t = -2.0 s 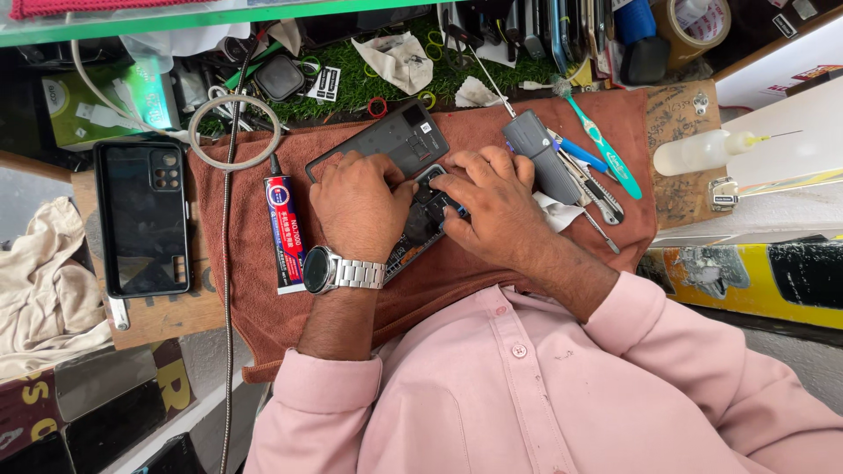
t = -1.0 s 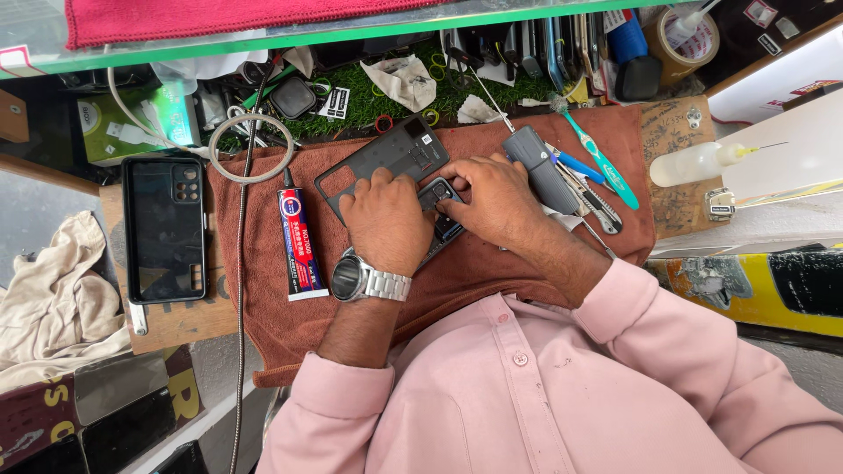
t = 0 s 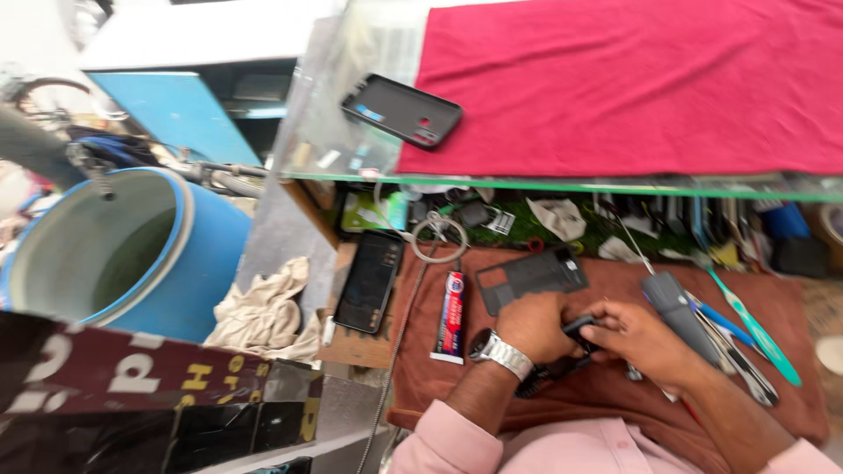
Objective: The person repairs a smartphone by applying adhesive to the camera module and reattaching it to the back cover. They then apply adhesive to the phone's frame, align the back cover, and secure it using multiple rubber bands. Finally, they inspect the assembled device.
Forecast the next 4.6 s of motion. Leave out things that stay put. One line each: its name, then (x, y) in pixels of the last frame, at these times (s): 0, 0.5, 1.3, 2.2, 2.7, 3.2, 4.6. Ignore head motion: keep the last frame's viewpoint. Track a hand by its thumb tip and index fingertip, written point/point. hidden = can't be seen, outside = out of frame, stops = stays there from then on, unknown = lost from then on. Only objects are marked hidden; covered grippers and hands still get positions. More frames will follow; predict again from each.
opened blue smartphone: (560, 355) (545, 343) (534, 304) (540, 320) (546, 308) (546, 305) (564, 303)
left hand: (580, 353)/(566, 327) (569, 333)/(554, 313) (532, 280)/(524, 269) (555, 289)/(529, 284) (553, 248)/(558, 255) (543, 244)/(551, 253) (589, 273)/(564, 254)
right hand: (586, 332)/(578, 328) (574, 315)/(564, 308) (484, 343)/(481, 289) (530, 259)/(536, 246) (602, 278)/(603, 271) (621, 270)/(611, 260) (616, 284)/(618, 266)

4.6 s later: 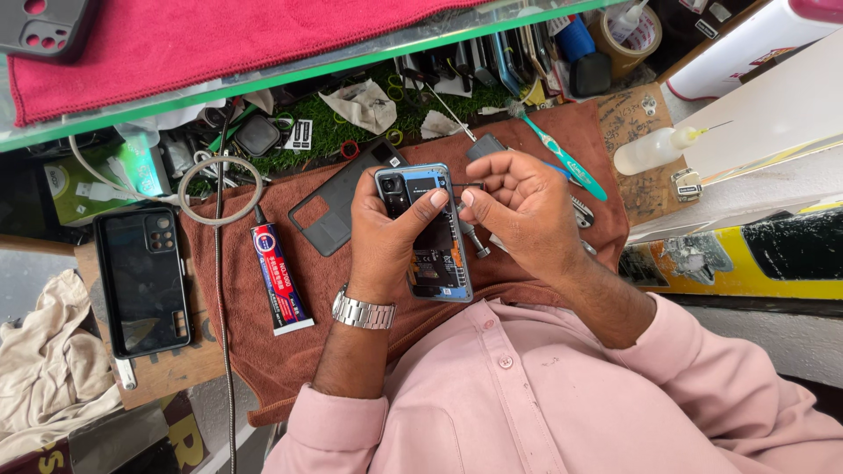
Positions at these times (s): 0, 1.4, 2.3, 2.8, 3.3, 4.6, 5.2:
opened blue smartphone: (427, 234) (381, 243) (357, 230) (369, 223) (355, 230) stops
phone back cover: (340, 200) (340, 200) (470, 175) (460, 184) (397, 221) stops
red and blue adhesive tube: (278, 275) (278, 275) (278, 275) (278, 275) hidden (550, 230) (508, 297)
small black tube cap with pin: (259, 215) (259, 215) (259, 215) (259, 215) hidden (464, 211) (377, 212)
left hand: (440, 194)/(411, 178) (376, 189)/(359, 174) (343, 185)/(308, 160) (376, 198)/(329, 156) (302, 203)/(267, 178) (453, 205)/(469, 215) (375, 184)/(381, 213)
right hand: (473, 195)/(471, 173) (420, 187)/(411, 189) (505, 162)/(481, 173) (474, 196)/(468, 178) (486, 254)/(484, 208) (557, 229)/(516, 199) (478, 313)/(473, 266)

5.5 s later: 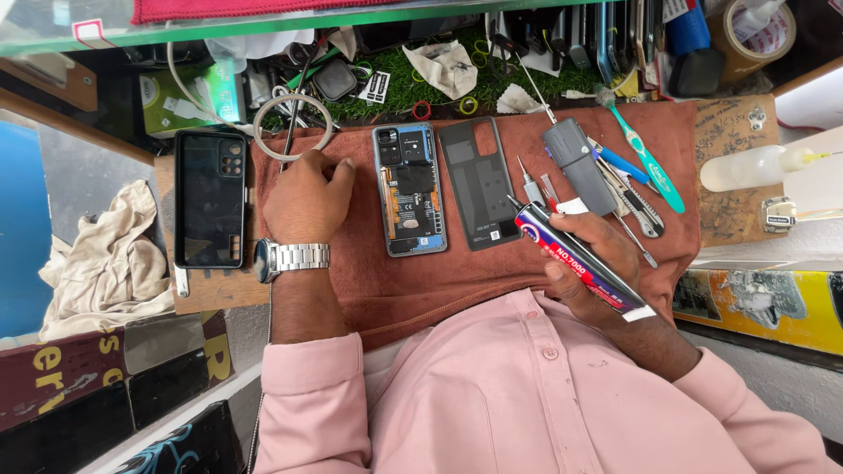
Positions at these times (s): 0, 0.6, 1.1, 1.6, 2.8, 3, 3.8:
opened blue smartphone: (410, 188) (417, 185) (514, 203) (542, 211) (537, 211) (536, 207) (511, 190)
red and blue adhesive tube: (580, 261) (686, 219) (714, 222) (751, 223) (741, 230) (737, 229) (700, 246)
small black tube cap with pin: (406, 171) (347, 161) stops
left hand: (347, 164)/(333, 176) (444, 176)/(376, 128) (512, 160)/(514, 127) (562, 189)/(547, 136) (555, 185)/(544, 132) (554, 181)/(543, 131) (524, 158)/(511, 114)
right hand: (549, 266)/(556, 219) (686, 210)/(644, 199) (723, 231)/(676, 153) (760, 202)/(705, 154) (734, 207)/(687, 166) (729, 208)/(681, 168) (686, 224)/(640, 192)

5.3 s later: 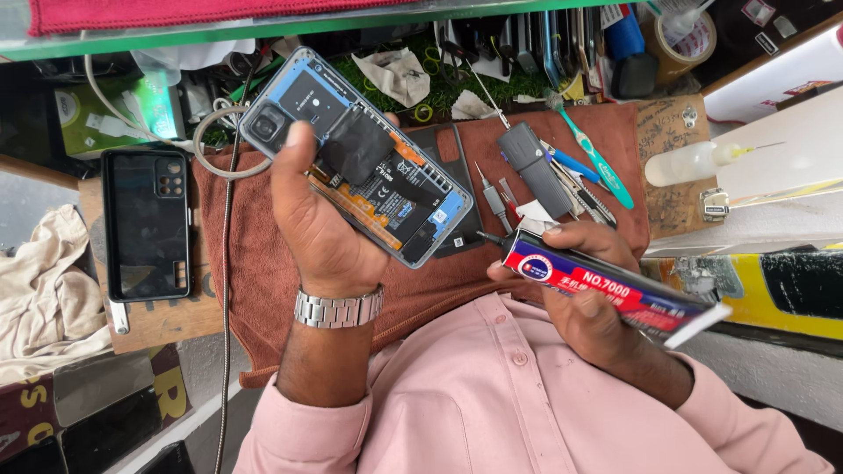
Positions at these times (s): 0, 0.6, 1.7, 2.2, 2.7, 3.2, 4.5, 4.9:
opened blue smartphone: (358, 158) (368, 169) (369, 169) (443, 154) (539, 258) (529, 232) (512, 218) (481, 191)
red and blue adhesive tube: (609, 287) (592, 283) (552, 325) (610, 206) (710, 172) (721, 236) (694, 255) (672, 263)
left hand: (294, 131)/(331, 105) (239, 148)/(346, 99) (248, 162)/(349, 111) (349, 170)/(412, 132) (524, 246)/(539, 180) (536, 237)/(527, 142) (520, 219)/(498, 126) (482, 193)/(443, 110)
right hand: (585, 296)/(550, 240) (556, 283)/(541, 225) (512, 324)/(504, 267) (607, 195)/(604, 135) (697, 168)/(673, 105) (700, 216)/(668, 167) (672, 228)/(631, 185) (646, 243)/(611, 204)

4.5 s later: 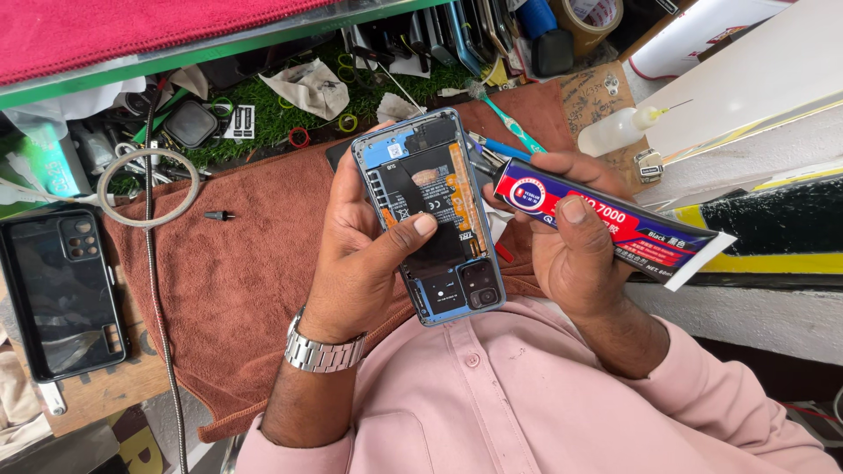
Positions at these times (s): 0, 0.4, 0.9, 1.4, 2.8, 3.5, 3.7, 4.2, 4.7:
opened blue smartphone: (428, 217) (388, 196) (332, 172) (309, 171) (313, 176) (285, 278) (263, 296) (281, 284) (281, 284)
red and blue adhesive tube: (606, 224) (588, 236) (581, 248) (532, 304) (543, 272) (530, 257) (505, 258) (213, 215) (119, 217)
left hand: (432, 219)/(395, 126) (387, 199)/(336, 118) (325, 178)/(259, 114) (302, 173)/(240, 125) (305, 174)/(247, 131) (292, 273)/(290, 220) (269, 286)/(290, 237) (201, 232)/(256, 185) (194, 195)/(146, 224)
right hand: (578, 203)/(540, 164) (558, 221)/(526, 185) (544, 232)/(518, 200) (488, 317)/(476, 252) (501, 262)/(489, 217) (493, 262)/(504, 197) (461, 255)/(483, 207) (318, 191)/(271, 140) (209, 243)/(181, 221)

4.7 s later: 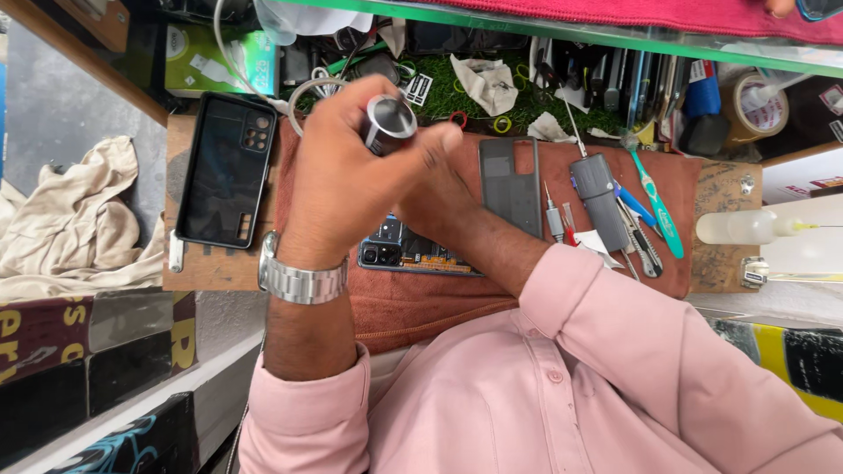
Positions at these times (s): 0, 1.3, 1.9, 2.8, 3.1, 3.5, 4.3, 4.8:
opened blue smartphone: (419, 250) (419, 250) (419, 250) (419, 250) (419, 250) (419, 250) (443, 229) (441, 228)
phone back cover: (510, 188) (510, 188) (510, 188) (515, 186) (608, 171) (440, 228) stops
red and blue adhesive tube: (387, 125) (543, 225) (540, 247) (446, 99) (419, 56) hidden hidden (389, 63)
small black tube cap with pin: hidden (581, 225) (544, 249) hidden hidden hidden hidden hidden
left hand: (452, 133)/(401, 140) (567, 235)/(543, 228) (548, 265)/(530, 248) (417, 68)/(443, 49) (404, 71)/(409, 35) (347, 201)/(341, 204) (381, 215)/(375, 213) (399, 227)/(395, 192)
right hand: (378, 175)/(368, 147) (628, 231)/(626, 211) (600, 230)/(582, 239) (512, 227)/(561, 172) (588, 224)/(592, 170) (468, 272)/(460, 221) (459, 277)/(445, 232) (463, 281)/(448, 233)

